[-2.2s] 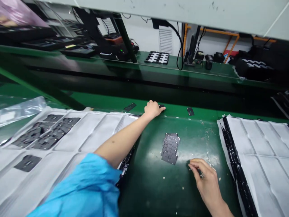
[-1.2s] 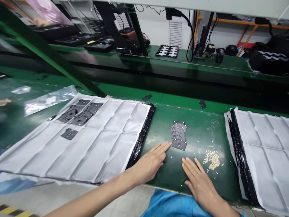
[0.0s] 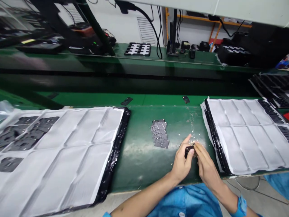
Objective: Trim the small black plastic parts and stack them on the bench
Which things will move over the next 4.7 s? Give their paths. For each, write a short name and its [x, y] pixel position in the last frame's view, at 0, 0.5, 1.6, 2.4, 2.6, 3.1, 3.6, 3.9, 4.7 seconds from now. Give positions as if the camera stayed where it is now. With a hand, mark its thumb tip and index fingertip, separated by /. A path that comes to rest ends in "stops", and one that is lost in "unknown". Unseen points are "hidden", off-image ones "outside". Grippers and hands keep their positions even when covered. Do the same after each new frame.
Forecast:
small black plastic part: [190, 151] [184, 135] [185, 141] [180, 142] stops
left hand: [190, 149]/[192, 147] [192, 135]/[192, 136] [183, 142]/[185, 148] [176, 143]/[178, 150] [176, 142]/[176, 152] [177, 141]/[176, 152] [177, 141]/[176, 151] [178, 139]/[181, 146] [176, 136]/[181, 143]
right hand: [199, 157]/[193, 144] [205, 140]/[201, 132] [193, 137]/[188, 139] [187, 136]/[181, 140] [186, 136]/[180, 141] [186, 138]/[181, 140] [186, 142]/[181, 141] [188, 139]/[185, 143] [188, 141]/[182, 142]

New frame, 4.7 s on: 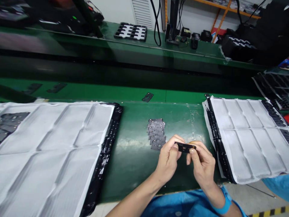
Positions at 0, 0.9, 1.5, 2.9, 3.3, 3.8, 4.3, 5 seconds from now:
small black plastic part: [185, 148] [184, 142] [181, 148] [173, 154] [174, 154] [174, 156] [174, 158] [167, 160]
left hand: [178, 142]/[184, 150] [181, 141]/[183, 141] [176, 143]/[180, 144] [167, 148]/[171, 150] [167, 150]/[172, 151] [167, 152]/[172, 152] [166, 156]/[172, 155] [162, 157]/[167, 158]
right hand: [192, 148]/[185, 149] [203, 147]/[195, 145] [190, 148]/[184, 147] [180, 152]/[176, 151] [182, 151]/[176, 153] [181, 152]/[175, 155] [181, 149]/[177, 157] [173, 152]/[168, 158]

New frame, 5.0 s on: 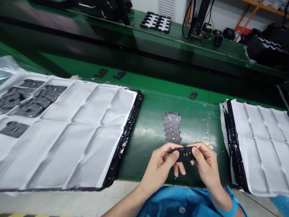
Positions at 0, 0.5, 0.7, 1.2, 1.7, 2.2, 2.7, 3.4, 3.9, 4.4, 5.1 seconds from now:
small black plastic part: [185, 154] [172, 137] [171, 139] stops
small black plastic part: [193, 95] [193, 95] [193, 95] [193, 95] [207, 95] [258, 128] outside [240, 170] [242, 171] [235, 169] [219, 160]
left hand: [183, 149]/[185, 152] [166, 136]/[169, 136] [167, 136]/[170, 133] [160, 121]/[160, 120] [204, 98]/[201, 94] [211, 125]/[205, 126] [214, 156]/[208, 164] [200, 159]/[199, 169] [197, 160]/[197, 169] [196, 158]/[195, 167] [193, 151]/[191, 164]
right hand: [191, 147]/[186, 152] [189, 141]/[184, 142] [189, 141]/[184, 143] [194, 141]/[188, 136] [202, 139]/[195, 132] [213, 142]/[218, 128] [225, 157]/[212, 152] [207, 154]/[200, 155] [207, 153]/[200, 155] [206, 155]/[199, 156] [204, 153]/[197, 152]

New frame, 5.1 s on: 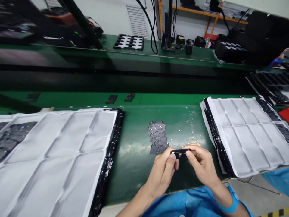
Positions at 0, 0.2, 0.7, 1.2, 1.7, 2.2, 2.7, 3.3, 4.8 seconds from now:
small black plastic part: [181, 154] [178, 154] [177, 153] [183, 149] [187, 145] [191, 138] [187, 141] [184, 146] [199, 156]
left hand: [175, 153]/[177, 166] [173, 151]/[175, 165] [171, 148]/[171, 163] [176, 154]/[177, 164] [180, 146]/[185, 145] [179, 152]/[186, 153] [181, 140]/[184, 140] [177, 143]/[181, 144] unknown
right hand: [186, 151]/[181, 153] [186, 153]/[178, 153] [185, 154]/[176, 151] [191, 148]/[184, 147] [194, 144]/[188, 138] [197, 139]/[193, 133] [192, 141]/[187, 137] [190, 148]/[185, 140] [194, 149]/[186, 153]

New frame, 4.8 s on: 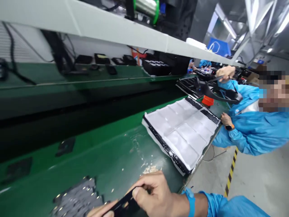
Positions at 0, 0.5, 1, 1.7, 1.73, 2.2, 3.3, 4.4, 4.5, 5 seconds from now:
small black plastic part: [126, 206] [153, 199] outside outside outside outside hidden hidden hidden hidden
stack of black plastic parts: [81, 204] [81, 204] [81, 204] [81, 204] [81, 204] [81, 204] outside outside outside outside
right hand: [130, 193]/[123, 207] [155, 194]/[147, 199] outside outside outside outside outside outside outside outside

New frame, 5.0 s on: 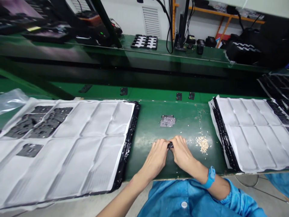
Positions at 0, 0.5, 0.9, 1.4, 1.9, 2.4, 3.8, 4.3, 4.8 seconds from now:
stack of black plastic parts: [170, 145] [230, 151] outside [288, 154] outside outside [284, 145] [284, 144] [282, 141]
left hand: [166, 148]/[173, 146] [218, 147]/[214, 141] outside outside [284, 152]/[282, 143] [279, 146]/[277, 140] [276, 140]/[275, 136] [279, 140]/[277, 134] [276, 137]/[272, 133]
right hand: [175, 148]/[168, 145] [218, 153]/[219, 150] outside outside [286, 160]/outside [281, 154]/[288, 150] [274, 147]/[283, 139] [273, 146]/[287, 137] [269, 142]/[288, 137]

